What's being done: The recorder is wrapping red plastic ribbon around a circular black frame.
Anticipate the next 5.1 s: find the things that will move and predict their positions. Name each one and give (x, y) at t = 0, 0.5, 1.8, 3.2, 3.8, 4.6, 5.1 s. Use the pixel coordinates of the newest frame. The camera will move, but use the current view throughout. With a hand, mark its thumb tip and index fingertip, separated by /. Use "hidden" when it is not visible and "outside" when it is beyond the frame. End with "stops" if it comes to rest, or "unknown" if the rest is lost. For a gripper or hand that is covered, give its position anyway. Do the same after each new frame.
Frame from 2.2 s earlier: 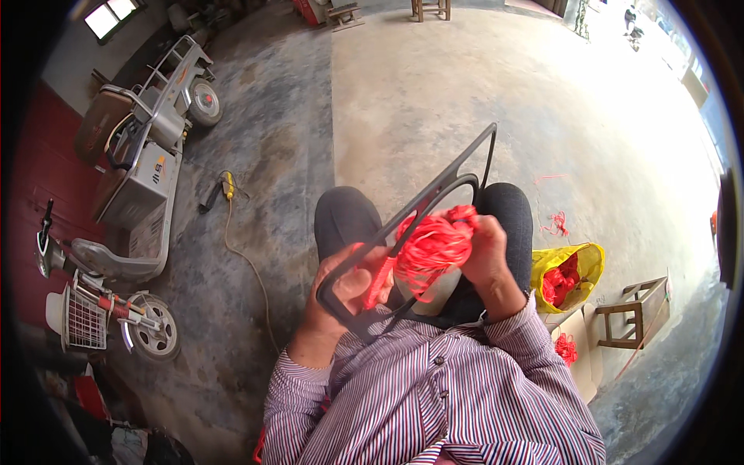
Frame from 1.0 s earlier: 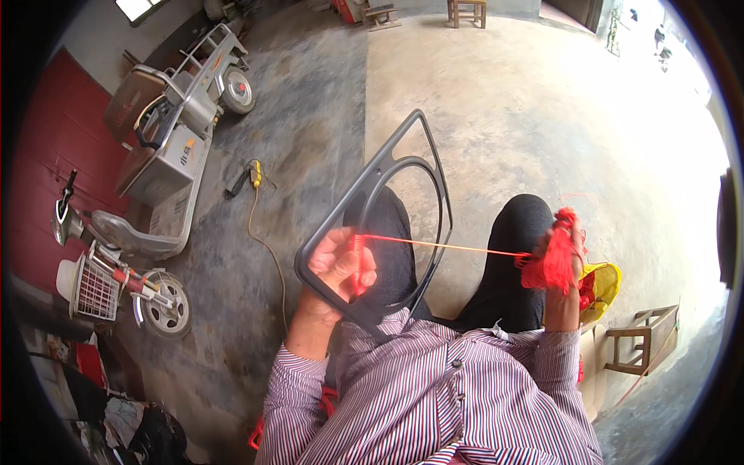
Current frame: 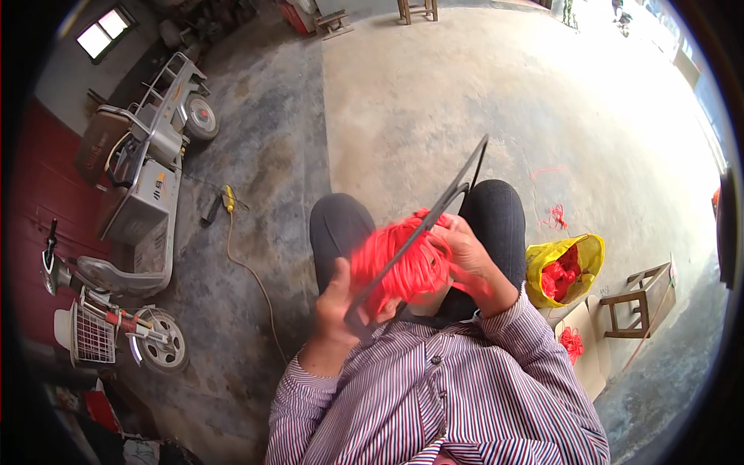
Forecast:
black plastic frame with circular opening: (416, 238) (348, 237) (453, 255) (404, 220) (421, 233) (357, 234) (357, 235)
bundle of red plastic ribbon: (403, 258) (581, 282) (415, 276) (389, 262) (390, 243) (537, 260) (489, 233)
left hand: (330, 258)/(391, 262) (333, 265)/(327, 226) (378, 268)/(409, 249) (383, 260)/(392, 235) (338, 249)/(397, 247) (334, 260)/(338, 216) (333, 252)/(338, 232)
right hand: (425, 227)/(411, 220) (614, 241)/(585, 250) (421, 231)/(385, 228) (393, 257)/(398, 238) (434, 230)/(418, 221) (558, 220)/(528, 209) (503, 203)/(490, 204)

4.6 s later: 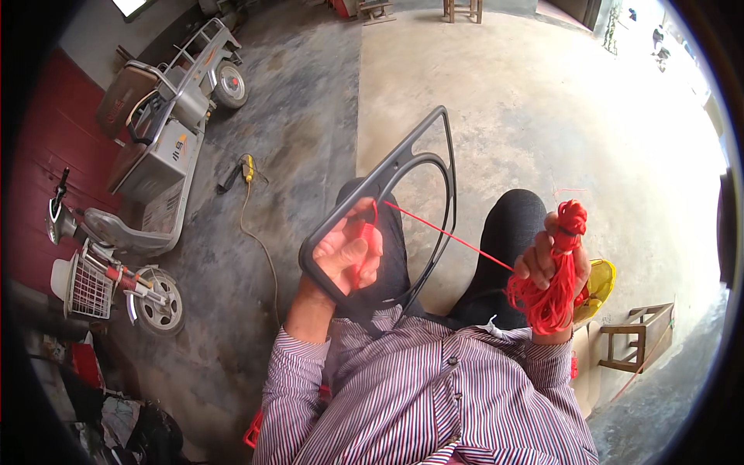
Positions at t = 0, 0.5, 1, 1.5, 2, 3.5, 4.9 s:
black plastic frame with circular opening: (386, 221) (385, 222) (428, 212) (445, 230) (383, 222) (405, 220) (432, 214)
bundle of red plastic ribbon: (558, 273) (513, 240) (422, 248) (421, 223) (530, 274) (555, 253) (418, 266)
left hand: (360, 244)/(368, 200) (358, 236)/(365, 216) (406, 247)/(416, 219) (370, 237)/(419, 234) (354, 244)/(355, 208) (367, 247)/(380, 216) (402, 259)/(413, 233)
right hand: (583, 237)/(556, 221) (530, 212)/(517, 211) (436, 248)/(426, 225) (475, 218)/(455, 211) (572, 230)/(545, 240) (582, 220)/(553, 210) (450, 255)/(440, 246)

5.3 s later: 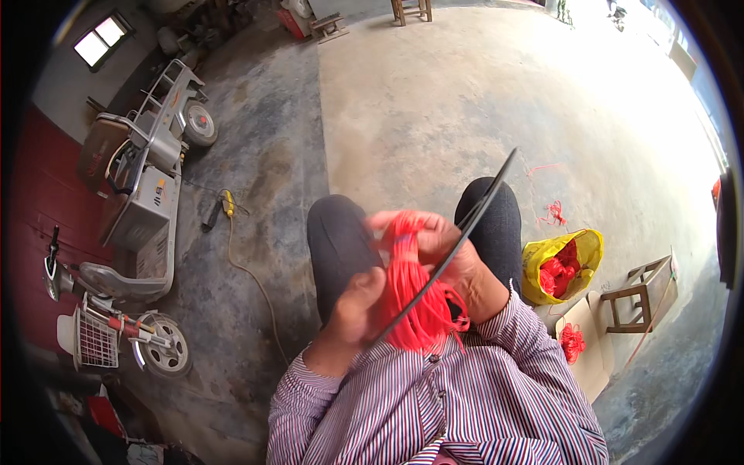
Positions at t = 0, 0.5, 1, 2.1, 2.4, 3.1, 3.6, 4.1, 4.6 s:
black plastic frame with circular opening: (450, 253) (373, 232) (329, 240) (415, 245) (407, 235) (329, 241) (387, 218) (444, 250) (357, 230)
bundle of red plastic ribbon: (413, 285) (518, 260) (566, 266) (390, 282) (387, 216) (569, 256) (386, 268) (408, 277) (545, 257)
left hand: (370, 262)/(416, 264) (333, 261)/(356, 232) (299, 259)/(295, 226) (359, 263)/(375, 241) (315, 254)/(385, 249) (299, 258)/(293, 230) (322, 249)/(369, 228) (369, 255)/(405, 241) (326, 261)/(333, 229)
right hand: (420, 232)/(379, 224) (539, 210)/(517, 197) (595, 212)/(574, 208) (414, 242)/(389, 224) (426, 213)/(413, 206) (594, 211)/(575, 215) (386, 271)/(384, 232) (423, 229)/(379, 233) (581, 205)/(557, 219)

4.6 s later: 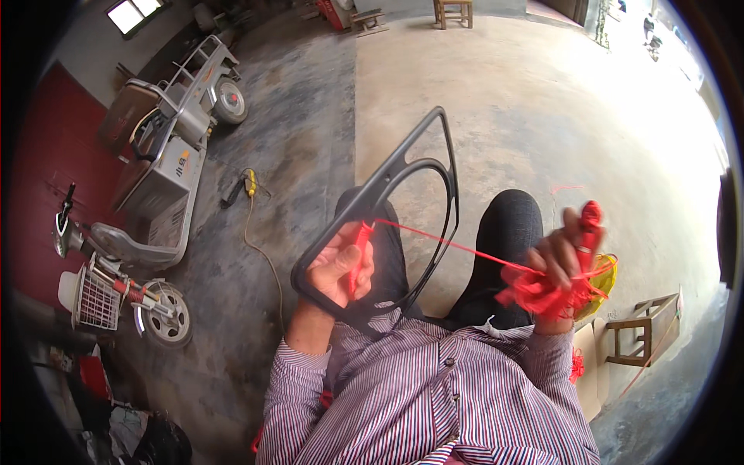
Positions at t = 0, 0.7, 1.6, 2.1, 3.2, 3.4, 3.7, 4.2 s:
black plastic frame with circular opening: (386, 223) (409, 222) (400, 223) (389, 224) (444, 239) (417, 227) (388, 224) (390, 224)
bundle of red plastic ribbon: (564, 273) (430, 296) (494, 256) (526, 253) (417, 223) (478, 247) (536, 258) (444, 245)
left hand: (352, 250)/(361, 219) (339, 240)/(390, 225) (342, 246)/(384, 226) (359, 249)/(363, 214) (348, 241)/(417, 239) (362, 256)/(395, 236) (363, 248)/(367, 213) (341, 242)/(372, 222)
right hand: (603, 227)/(580, 237) (425, 298)/(414, 247) (503, 219)/(479, 214) (560, 206)/(529, 208) (462, 209)/(441, 203) (514, 220)/(481, 202) (556, 211)/(541, 219) (459, 246)/(438, 215)

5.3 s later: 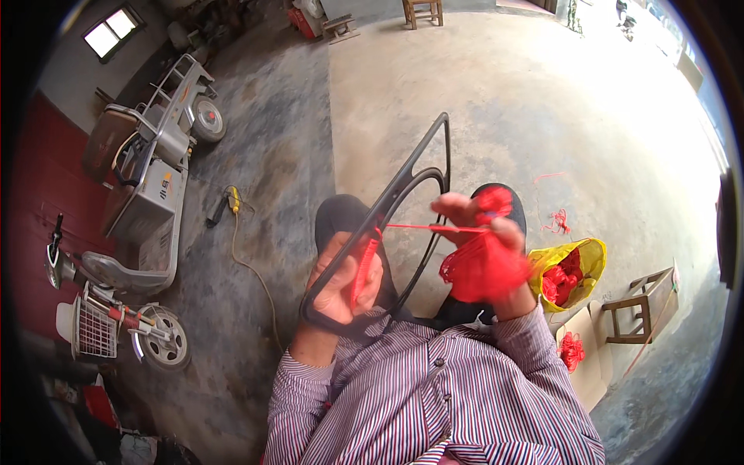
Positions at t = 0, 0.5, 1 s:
bundle of red plastic ribbon: (486, 250) (494, 238) (404, 283)
left hand: (337, 260)/(371, 229) (343, 255)/(353, 225) (312, 231)/(371, 223)
right hand: (498, 210)/(465, 195) (529, 189)/(504, 189) (394, 275)/(389, 234)

